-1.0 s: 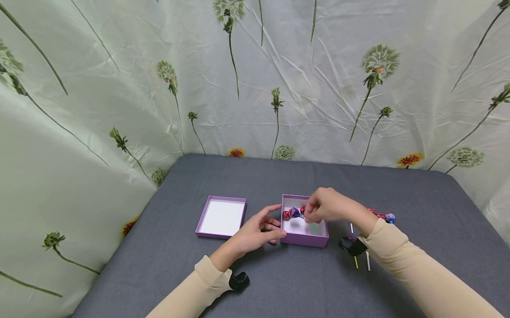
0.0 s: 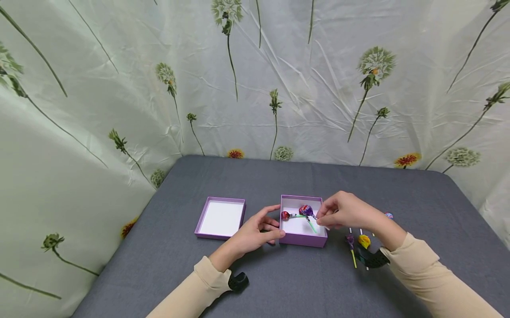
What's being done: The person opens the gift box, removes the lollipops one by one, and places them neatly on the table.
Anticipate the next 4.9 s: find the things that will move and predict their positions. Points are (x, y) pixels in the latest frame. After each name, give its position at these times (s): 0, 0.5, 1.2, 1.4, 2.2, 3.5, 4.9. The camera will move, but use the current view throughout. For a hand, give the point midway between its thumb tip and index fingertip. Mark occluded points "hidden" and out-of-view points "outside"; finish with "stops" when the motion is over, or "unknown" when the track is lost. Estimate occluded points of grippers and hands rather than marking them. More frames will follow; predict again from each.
purple lollipop with white stick: (308, 211) (317, 210) (340, 214) (345, 215) (378, 231) (378, 245) (379, 245)
right hand: (316, 226) (326, 227) (347, 232) (354, 232) (382, 248) (379, 262) (379, 262)

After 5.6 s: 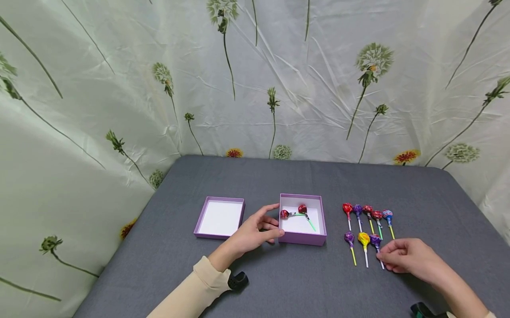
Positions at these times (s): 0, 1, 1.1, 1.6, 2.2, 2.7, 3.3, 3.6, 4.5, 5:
right hand: (378, 258) (383, 248) (382, 245) (364, 228) (329, 214) (308, 210) (298, 213) (295, 216) (294, 221) (294, 224)

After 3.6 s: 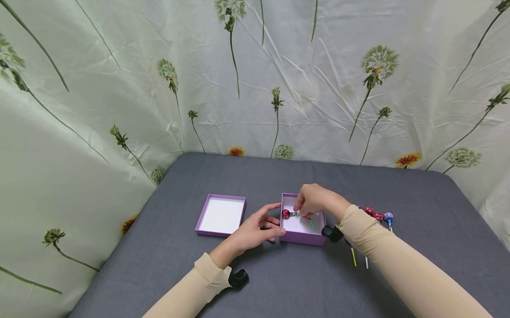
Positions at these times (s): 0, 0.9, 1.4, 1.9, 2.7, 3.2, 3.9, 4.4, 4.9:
red lollipop with green stick: (287, 214) (286, 216) (287, 216) (287, 216) (286, 214) (287, 212) (292, 205) (297, 202) (305, 198)
right hand: (297, 216) (295, 220) (296, 224) (294, 226) (293, 225) (295, 222) (299, 217) (303, 216) (310, 212)

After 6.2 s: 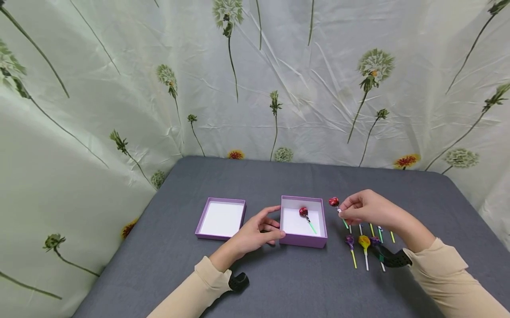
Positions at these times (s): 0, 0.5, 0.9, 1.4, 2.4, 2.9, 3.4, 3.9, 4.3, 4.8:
red lollipop with green stick: (335, 202) (347, 209) (359, 218) (377, 229) (389, 243) stops
right hand: (339, 217) (352, 224) (364, 233) (382, 244) (392, 258) (390, 261) (389, 260) (390, 256) (382, 241) (358, 222)

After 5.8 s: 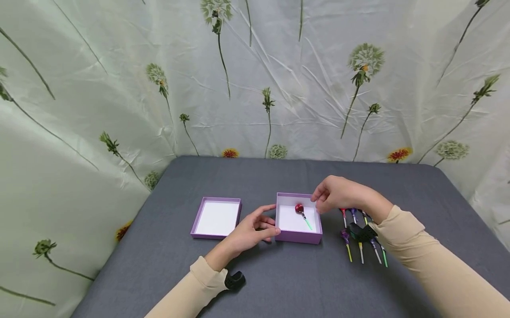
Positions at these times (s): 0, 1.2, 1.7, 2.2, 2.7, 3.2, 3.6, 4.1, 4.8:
red lollipop with green stick: (300, 208) (297, 209) (293, 210) (293, 209) (292, 207) (291, 208) (287, 211) (284, 213) (285, 208)
right hand: (314, 208) (299, 212) (296, 216) (294, 219) (291, 216) (295, 218) (296, 218) (294, 220) (297, 216)

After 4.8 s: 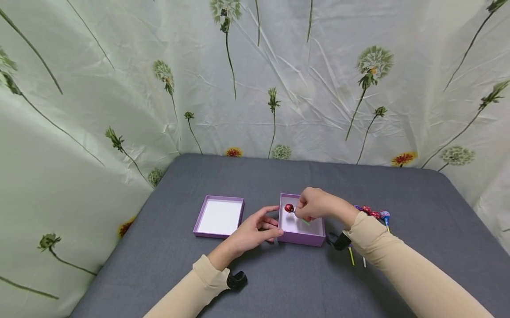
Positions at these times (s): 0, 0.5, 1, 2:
red lollipop with green stick: (289, 208) (302, 203) (329, 201) hidden
right hand: (301, 218) (310, 215) (335, 215) unknown

